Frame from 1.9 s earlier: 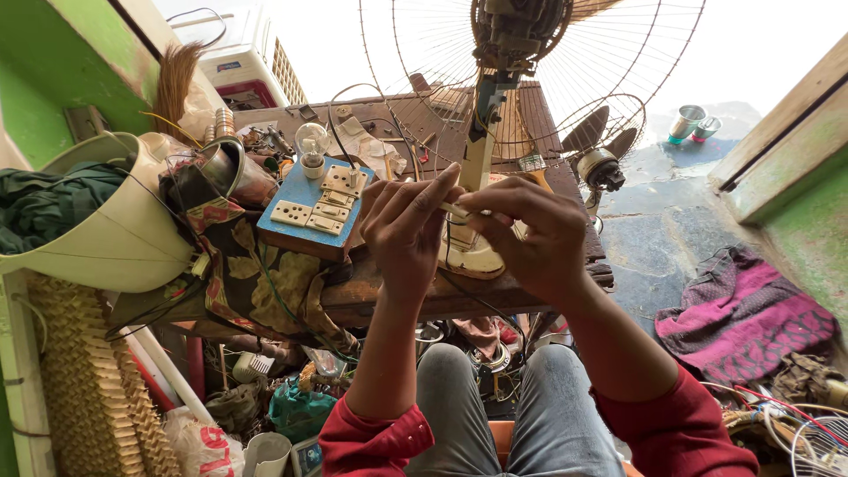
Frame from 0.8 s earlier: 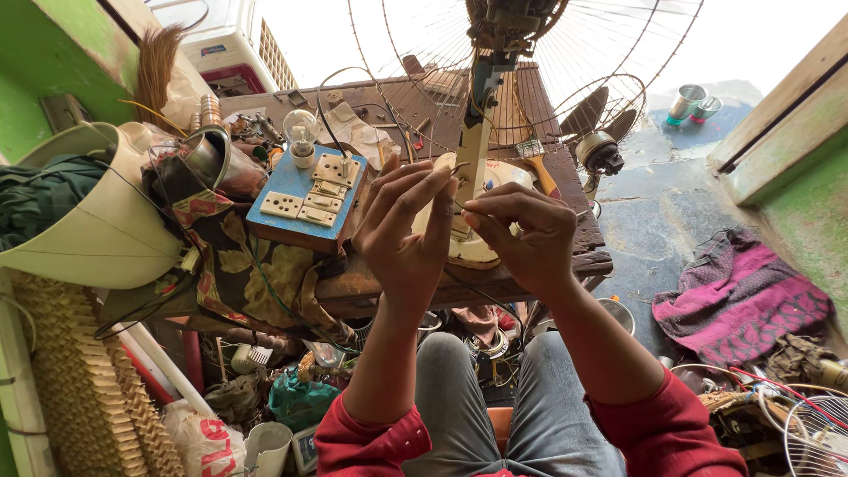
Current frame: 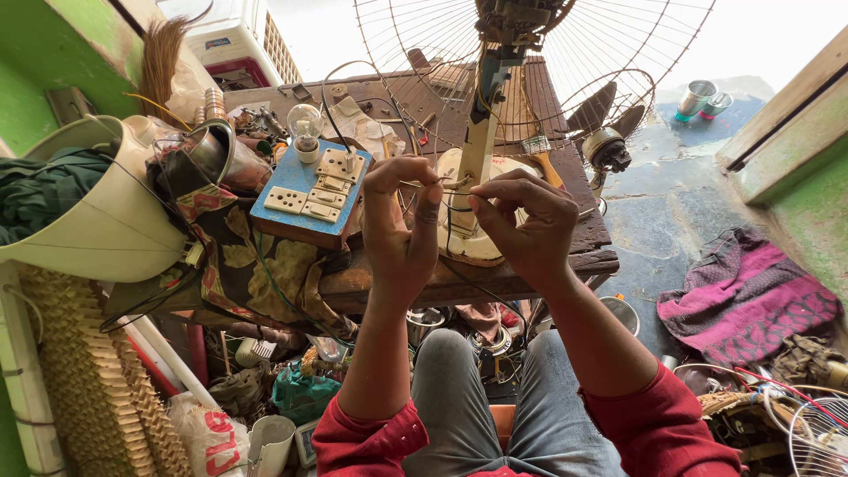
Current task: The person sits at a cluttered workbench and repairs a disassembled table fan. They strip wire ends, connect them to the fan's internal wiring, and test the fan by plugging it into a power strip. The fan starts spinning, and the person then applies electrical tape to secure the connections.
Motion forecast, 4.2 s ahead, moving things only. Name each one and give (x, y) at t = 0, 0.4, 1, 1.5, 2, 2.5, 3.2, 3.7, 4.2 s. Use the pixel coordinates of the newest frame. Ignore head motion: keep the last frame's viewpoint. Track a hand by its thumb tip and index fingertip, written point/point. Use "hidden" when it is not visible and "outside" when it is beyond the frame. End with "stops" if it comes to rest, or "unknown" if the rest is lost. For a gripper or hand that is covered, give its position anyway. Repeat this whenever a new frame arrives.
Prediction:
cream table fan: (485, 113) (485, 113) (485, 113) (485, 113) (485, 113) (485, 113) (485, 113) (485, 113) (450, 132)
beige sleeved fan wire: (443, 187) (450, 189) (468, 178) (475, 172) (498, 123) (497, 123) (476, 137) (429, 173) (410, 122)
left hand: (436, 185)/(422, 170) (440, 185)/(433, 176) (497, 143)/(490, 140) (497, 142)/(488, 131) (501, 136)/(487, 101) (495, 130)/(481, 105) (477, 130)/(457, 97) (422, 121)/(412, 107) (402, 117)/(393, 104)
right hand: (474, 199)/(477, 191) (474, 200)/(478, 192) (512, 144)/(515, 140) (509, 143)/(515, 140) (515, 142)/(519, 137) (546, 134)/(516, 151) (504, 140)/(500, 163) (487, 118)/(487, 128) (421, 75)/(422, 78)

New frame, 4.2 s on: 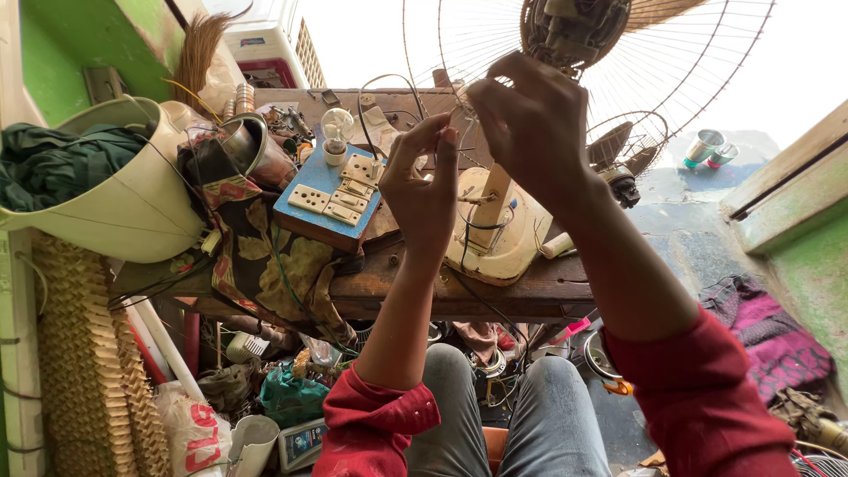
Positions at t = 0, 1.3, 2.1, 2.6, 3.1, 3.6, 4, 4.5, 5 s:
cream table fan: (514, 152) (543, 122) stops
beige sleeved fan wire: (460, 139) (517, 152) (523, 140) (491, 190) (516, 140) (522, 143) (524, 142) (528, 138) (531, 138)
left hand: (452, 133)/(446, 120) (513, 154)/(523, 133) (511, 152)/(526, 129) (501, 151)/(486, 144) (516, 144)/(514, 131) (518, 152)/(523, 137) (521, 152)/(526, 135) (523, 138)/(525, 124) (528, 138)/(532, 124)
right hand: (476, 96)/(478, 99) (542, 141)/(545, 144) (540, 140)/(545, 145) (529, 144)/(541, 112) (532, 150)/(532, 139) (531, 150)/(530, 153) (533, 146)/(538, 140) (532, 142)/(538, 143) (548, 141)/(551, 155)

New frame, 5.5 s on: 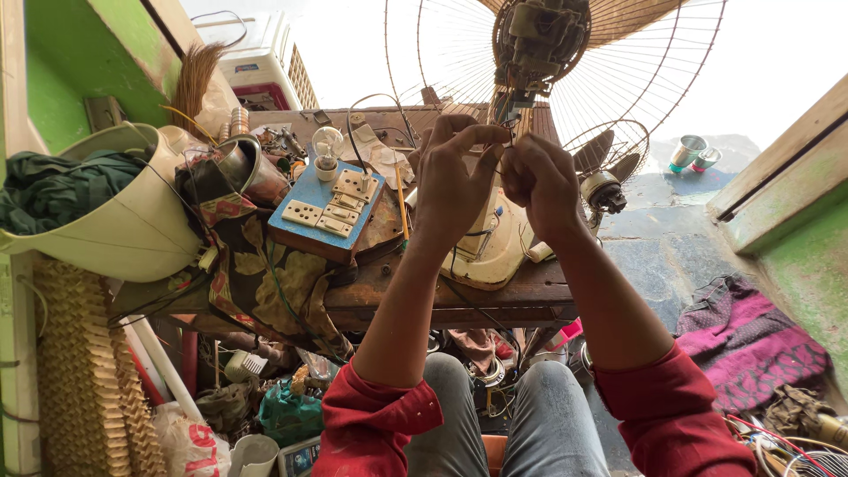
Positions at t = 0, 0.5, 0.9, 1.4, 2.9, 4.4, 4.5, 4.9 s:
beige sleeved fan wire: (502, 143) (504, 147) (506, 130) (503, 129) (514, 132) (449, 195) (450, 195) (419, 160)
left hand: (500, 148)/(502, 134) (501, 141)/(484, 120) (507, 130)/(504, 115) (506, 134)/(504, 118) (513, 142)/(514, 135) (454, 101)/(452, 106) (450, 99)/(451, 102) (363, 183)/(380, 184)
right hand: (525, 144)/(523, 166) (513, 144)/(517, 145) (515, 143)/(525, 128) (517, 129)/(516, 127) (532, 120)/(528, 154) (527, 282)/(538, 285) (530, 289)/(541, 292) (539, 327)/(545, 330)

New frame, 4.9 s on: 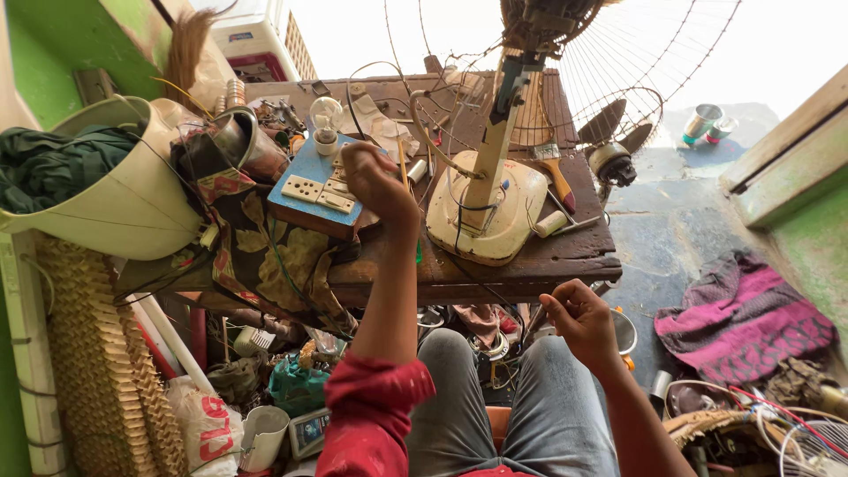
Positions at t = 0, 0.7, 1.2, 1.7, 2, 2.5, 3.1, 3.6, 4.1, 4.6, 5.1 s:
long dark power cord: (480, 285) (437, 199) (451, 304) (440, 310) (410, 374) (442, 401) (392, 378) (470, 416) (382, 395) (408, 338) (442, 349)
left hand: (365, 155)/(382, 155) (422, 149)/(423, 138) (445, 324)/(438, 308) (414, 215)/(440, 216) (387, 222)/(397, 203) outside (300, 269)/(345, 244) outside (344, 270)/(381, 256) (363, 331)/(427, 314) (403, 370)/(427, 360)
right hand: (544, 300)/(551, 303) (457, 226)/(463, 211) (407, 153)/(388, 158) (447, 395)/(425, 383) (432, 422)/(446, 408) (462, 210)/(426, 217) (472, 445)/(455, 444) (506, 269)/(465, 258) outside (440, 427)/(440, 429) (497, 409)/(466, 348)

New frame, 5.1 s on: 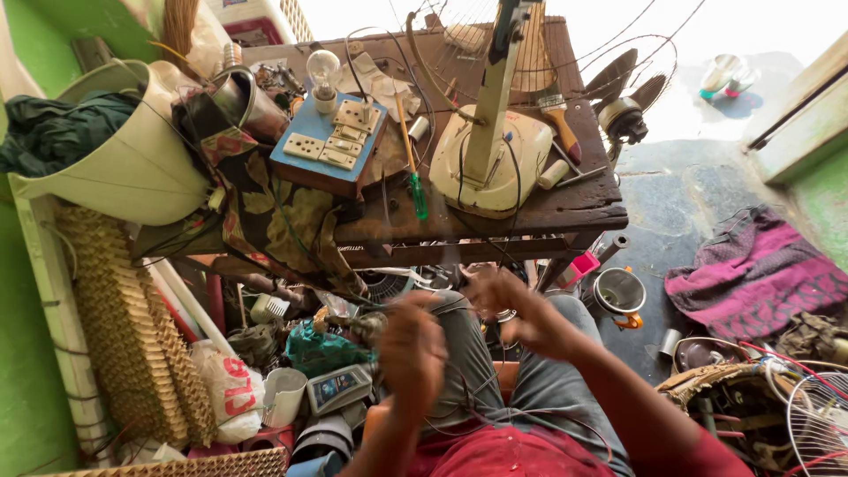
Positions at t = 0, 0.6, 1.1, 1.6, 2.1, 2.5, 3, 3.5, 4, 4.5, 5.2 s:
long dark power cord: (450, 285) (433, 346) (479, 295) (465, 310) (504, 258) (490, 195) (493, 223) (483, 215) (423, 264) (363, 252) (350, 249)
left hand: (414, 311)/(437, 302) (380, 247)/(418, 226) (414, 284)/(446, 273) (422, 238)/(449, 209) (496, 268)/(502, 269) (492, 201)/(485, 184) (491, 224)/(483, 216) (475, 219)/(464, 207) (402, 189)/(398, 177) (327, 159)/(325, 147) (316, 140)/(296, 136)
right hand: (505, 345)/(475, 293) (482, 313)/(486, 298) (523, 292)/(513, 299) (472, 330)/(484, 320) (529, 217)/(497, 216) (484, 220)/(484, 205) (501, 208)/(508, 202) (507, 216)/(505, 206) (529, 142)/(520, 130) (524, 141)/(515, 123) (534, 158)/(517, 124)

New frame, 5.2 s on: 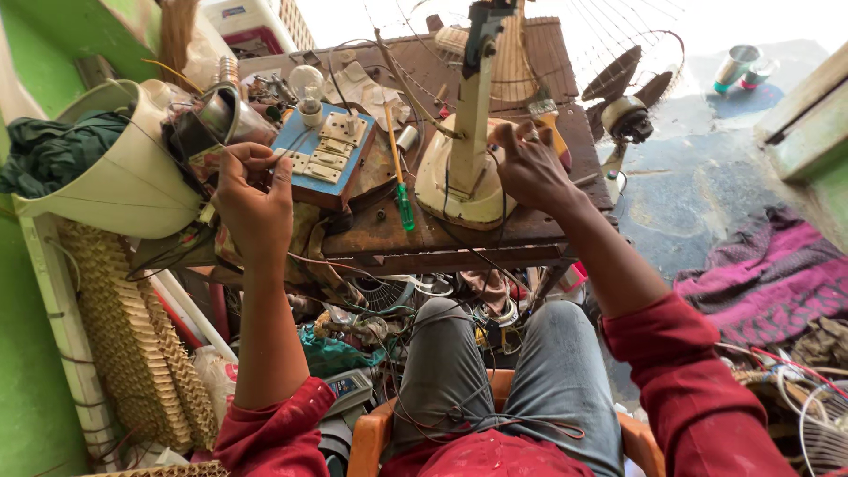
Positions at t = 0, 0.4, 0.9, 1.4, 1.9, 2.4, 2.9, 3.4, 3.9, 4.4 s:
long dark power cord: (325, 265) (323, 267) (288, 255) (297, 241) (297, 239) (296, 245) (310, 230) stops
left hand: (287, 158)/(266, 155) (280, 154)/(270, 145) (277, 145)/(271, 136) (278, 139)/(261, 129) (292, 144)/(286, 142) (284, 150)/(260, 138) (290, 137)/(273, 130) (285, 138)/(278, 141) stops
right hand: (516, 166)/(497, 133) (515, 168)/(518, 130) (479, 235)/(488, 210) (494, 267)/(505, 239) (493, 270)/(509, 240) (498, 272)/(518, 242) (501, 275)/(521, 247) (506, 286)/(522, 261) (515, 301)/(529, 272) (523, 310)/(536, 280)

